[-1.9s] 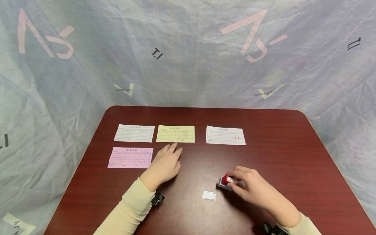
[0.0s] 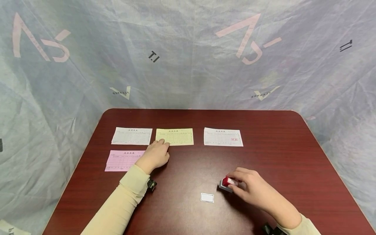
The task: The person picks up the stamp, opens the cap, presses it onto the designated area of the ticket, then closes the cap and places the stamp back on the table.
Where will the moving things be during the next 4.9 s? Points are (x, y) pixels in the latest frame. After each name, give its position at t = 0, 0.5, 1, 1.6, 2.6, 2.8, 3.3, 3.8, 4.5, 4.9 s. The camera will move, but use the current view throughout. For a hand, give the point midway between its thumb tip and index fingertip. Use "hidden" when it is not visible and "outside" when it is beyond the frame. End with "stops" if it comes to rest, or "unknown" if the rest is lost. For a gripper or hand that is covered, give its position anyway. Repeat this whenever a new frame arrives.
red and gray stamp: (227, 184) (226, 184) (226, 183) (226, 181) (224, 179) (224, 178) (223, 175) (221, 172) (216, 169) (211, 167)
yellow ticket: (175, 137) (176, 139) (178, 143) (181, 148) (188, 161) (188, 161) (190, 163) (190, 164) (195, 168) (196, 170)
left hand: (168, 148) (170, 152) (172, 156) (174, 163) (180, 176) (181, 177) (181, 179) (182, 181) (186, 184) (187, 187)
right hand: (228, 184) (228, 184) (229, 183) (228, 181) (225, 178) (225, 177) (225, 175) (222, 172) (216, 168) (209, 168)

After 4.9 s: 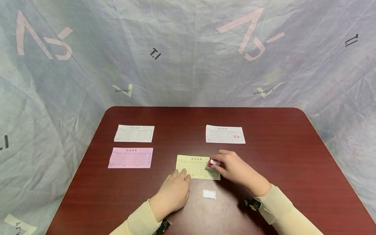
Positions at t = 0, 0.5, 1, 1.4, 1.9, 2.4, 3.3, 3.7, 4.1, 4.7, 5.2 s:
red and gray stamp: (213, 164) (212, 166) (211, 167) (211, 167) (211, 167) (210, 167) (210, 167) (210, 167) (211, 167) (230, 167) (235, 173)
yellow ticket: (198, 167) (198, 167) (198, 167) (198, 168) (197, 168) (197, 168) (198, 167) (198, 167) (198, 168) (200, 167) (206, 165)
right hand: (211, 165) (209, 167) (209, 167) (209, 168) (209, 169) (209, 169) (210, 170) (210, 170) (210, 167) (233, 166) (237, 172)

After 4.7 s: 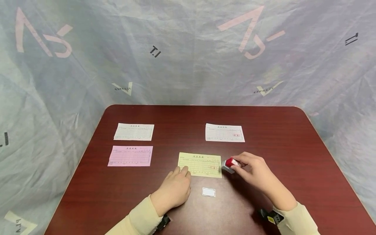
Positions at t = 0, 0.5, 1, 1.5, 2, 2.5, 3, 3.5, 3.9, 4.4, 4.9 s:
red and gray stamp: (230, 165) (235, 171) (235, 174) (236, 176) (237, 176) (239, 177) (239, 177) (241, 177) stops
yellow ticket: (200, 165) (206, 163) (210, 160) (215, 159) (219, 159) (223, 158) (225, 158) (228, 157) stops
left hand: (190, 180) (194, 178) (199, 174) (203, 174) (207, 174) (210, 174) (212, 173) (214, 173) stops
right hand: (233, 164) (237, 170) (237, 173) (238, 175) (239, 176) (241, 177) (241, 177) stops

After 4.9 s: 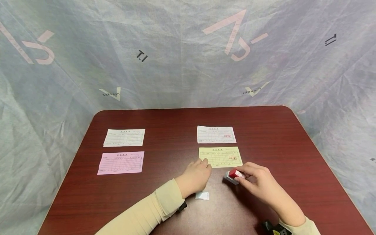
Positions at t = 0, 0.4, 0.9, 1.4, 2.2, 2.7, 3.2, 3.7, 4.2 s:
red and gray stamp: (233, 176) (233, 176) (232, 175) (229, 177) (225, 179) stops
left hand: (208, 174) (209, 170) (205, 173) (204, 182) (197, 186) (186, 179) (177, 172) (160, 165) (144, 161)
right hand: (235, 177) (236, 176) (233, 176) (230, 177) (225, 179) stops

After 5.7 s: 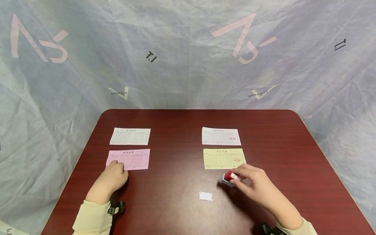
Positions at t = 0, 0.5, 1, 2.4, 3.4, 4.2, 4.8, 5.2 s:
red and gray stamp: (230, 178) (230, 178) (230, 178) (227, 178) (216, 175) (205, 171) (192, 171) (191, 172)
pink ticket: (128, 159) (132, 159) (137, 160) (155, 161) (168, 165) (176, 170) stops
left hand: (124, 171) (129, 171) (134, 172) (148, 173) (161, 178) (169, 184) stops
right hand: (231, 179) (231, 179) (231, 178) (228, 179) (217, 174) (204, 171) (191, 170) (189, 172)

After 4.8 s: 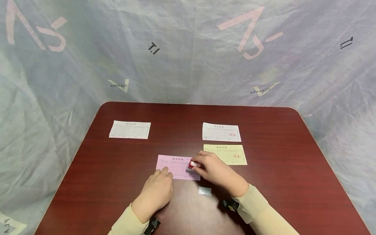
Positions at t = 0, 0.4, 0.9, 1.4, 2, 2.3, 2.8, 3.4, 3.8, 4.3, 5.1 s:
red and gray stamp: (193, 166) (191, 168) (190, 168) (190, 168) (190, 168) (190, 168) (190, 168) (190, 168) (190, 168) (193, 166) (204, 168)
right hand: (192, 166) (190, 168) (191, 170) (192, 171) (191, 171) (191, 171) (191, 171) (191, 171) (191, 171) (194, 166) (202, 168)

